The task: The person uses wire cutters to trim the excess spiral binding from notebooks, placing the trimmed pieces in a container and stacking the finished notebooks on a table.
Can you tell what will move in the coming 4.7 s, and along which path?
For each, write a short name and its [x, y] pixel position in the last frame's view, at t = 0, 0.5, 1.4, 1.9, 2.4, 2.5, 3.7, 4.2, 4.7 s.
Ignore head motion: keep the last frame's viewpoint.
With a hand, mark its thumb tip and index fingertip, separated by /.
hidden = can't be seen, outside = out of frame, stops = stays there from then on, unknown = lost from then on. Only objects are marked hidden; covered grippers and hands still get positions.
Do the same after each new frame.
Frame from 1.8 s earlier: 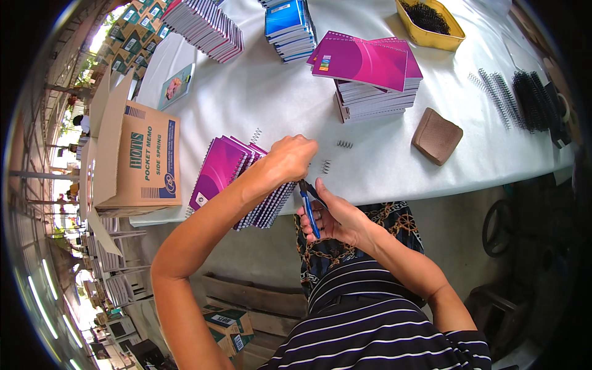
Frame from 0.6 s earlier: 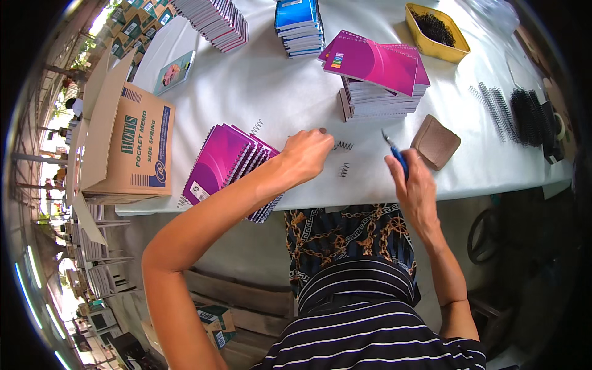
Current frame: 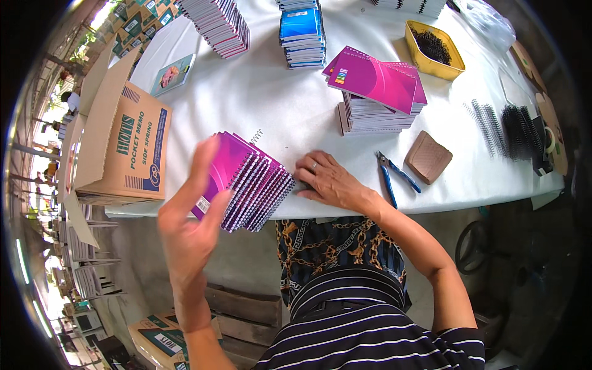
blue-handled wire cutters: [390, 174] [390, 174] [381, 174] [349, 184] [273, 213] [267, 210] [262, 215] [266, 211] [258, 213]
bunch of black spiral wire offcuts: [302, 183] [460, 79] hidden hidden hidden hidden hidden hidden hidden
left hand: [224, 195]/[211, 149] [248, 250]/[210, 238] [244, 214]/[214, 206] [261, 204]/[202, 200] [275, 196]/[217, 200] [277, 196]/[218, 199] [282, 193]/[221, 199] [281, 192]/[220, 198] [278, 192]/[216, 199]
right hand: [301, 196]/[301, 177] [426, 64]/[437, 57] [386, 188]/[390, 164] [368, 187]/[357, 165] [309, 197]/[280, 200] [302, 193]/[276, 202] [300, 195]/[270, 198] [300, 195]/[274, 200] [293, 196]/[273, 193]

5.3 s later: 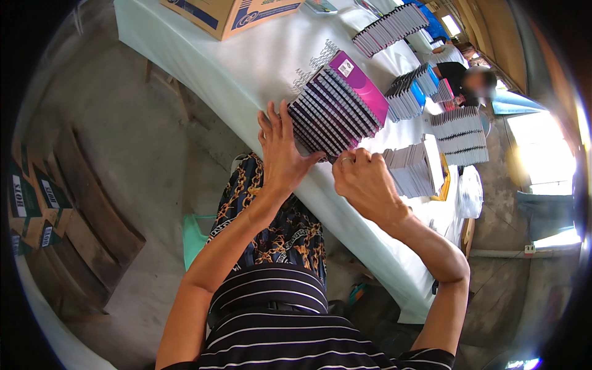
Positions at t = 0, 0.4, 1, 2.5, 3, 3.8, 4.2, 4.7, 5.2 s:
blue-handled wire cutters: [337, 160] [356, 156] [344, 162] [354, 159] [365, 152] [365, 151] [374, 139] [366, 147] [383, 137]
left hand: [320, 154]/[281, 102] [331, 152]/[284, 100] [331, 152]/[284, 98] [337, 145]/[298, 85] [346, 141]/[307, 80] unknown
right hand: [352, 176]/[352, 168] [369, 167]/[357, 150] [355, 177]/[361, 167] [369, 179]/[369, 162] [385, 162]/[377, 148] [386, 166]/[382, 152] [393, 151]/[380, 135] [387, 167]/[383, 151] [402, 150]/[387, 135]

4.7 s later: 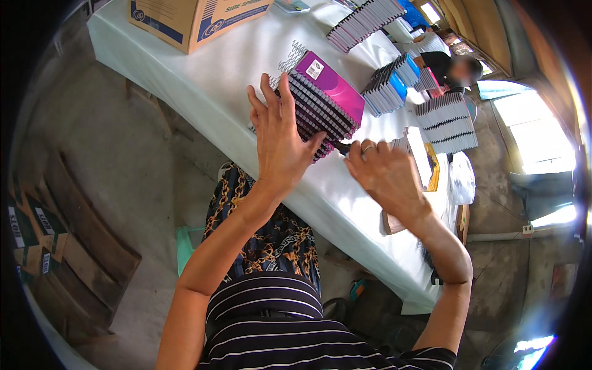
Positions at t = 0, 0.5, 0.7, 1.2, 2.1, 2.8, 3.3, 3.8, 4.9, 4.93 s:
blue-handled wire cutters: [344, 148] [360, 136] [353, 142] [366, 137] [364, 136] [374, 128] [368, 130] [381, 125] [360, 201] [360, 201]
left hand: [322, 132]/[284, 74] [363, 87]/[368, 67] [354, 102]/[347, 93] [352, 101]/[347, 96] [351, 102]/[344, 96] [350, 103]/[345, 97] [352, 103]/[342, 97] [351, 104]/[341, 96] [265, 79]/[243, 53] [251, 96]/[231, 77]
right hand: [367, 166]/[362, 150] [382, 147]/[363, 134] [377, 155]/[369, 139] [388, 147]/[372, 133] [388, 141]/[382, 131] [396, 136]/[383, 123] [391, 137]/[382, 127] [399, 133]/[388, 117] [381, 91]/[365, 92] [376, 80]/[354, 85]

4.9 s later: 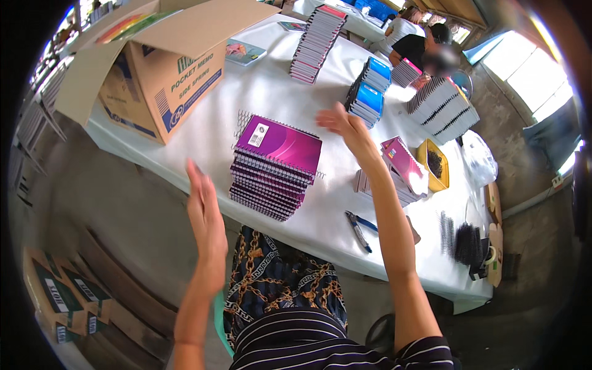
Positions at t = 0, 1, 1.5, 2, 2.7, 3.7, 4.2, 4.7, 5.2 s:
blue-handled wire cutters: [359, 228] [359, 228] [359, 228] [353, 227] [296, 226] [270, 212] [270, 213] [280, 214] [272, 210]
stack of purple spiral-bound notebooks: [275, 166] [277, 165] [286, 155] [282, 159] stops
short black spiral wire piece: [320, 175] [249, 217] [250, 203] [247, 205] [247, 205] [249, 199] [249, 200] [241, 197] [244, 197]
left hand: [213, 179]/[201, 162] [272, 136]/[278, 146] [274, 128]/[275, 143] [223, 152]/[211, 144] [246, 206]/[240, 178] [248, 200]/[240, 178] [249, 199]/[242, 178] [243, 198]/[234, 181] [243, 197]/[236, 184]
right hand: [332, 109]/[317, 120] [324, 204]/[336, 180] [247, 181]/[252, 157] [361, 239]/[367, 220] [289, 234]/[304, 220] [264, 217]/[283, 205] [267, 215]/[283, 206] [274, 219]/[291, 205] [267, 214]/[282, 199]

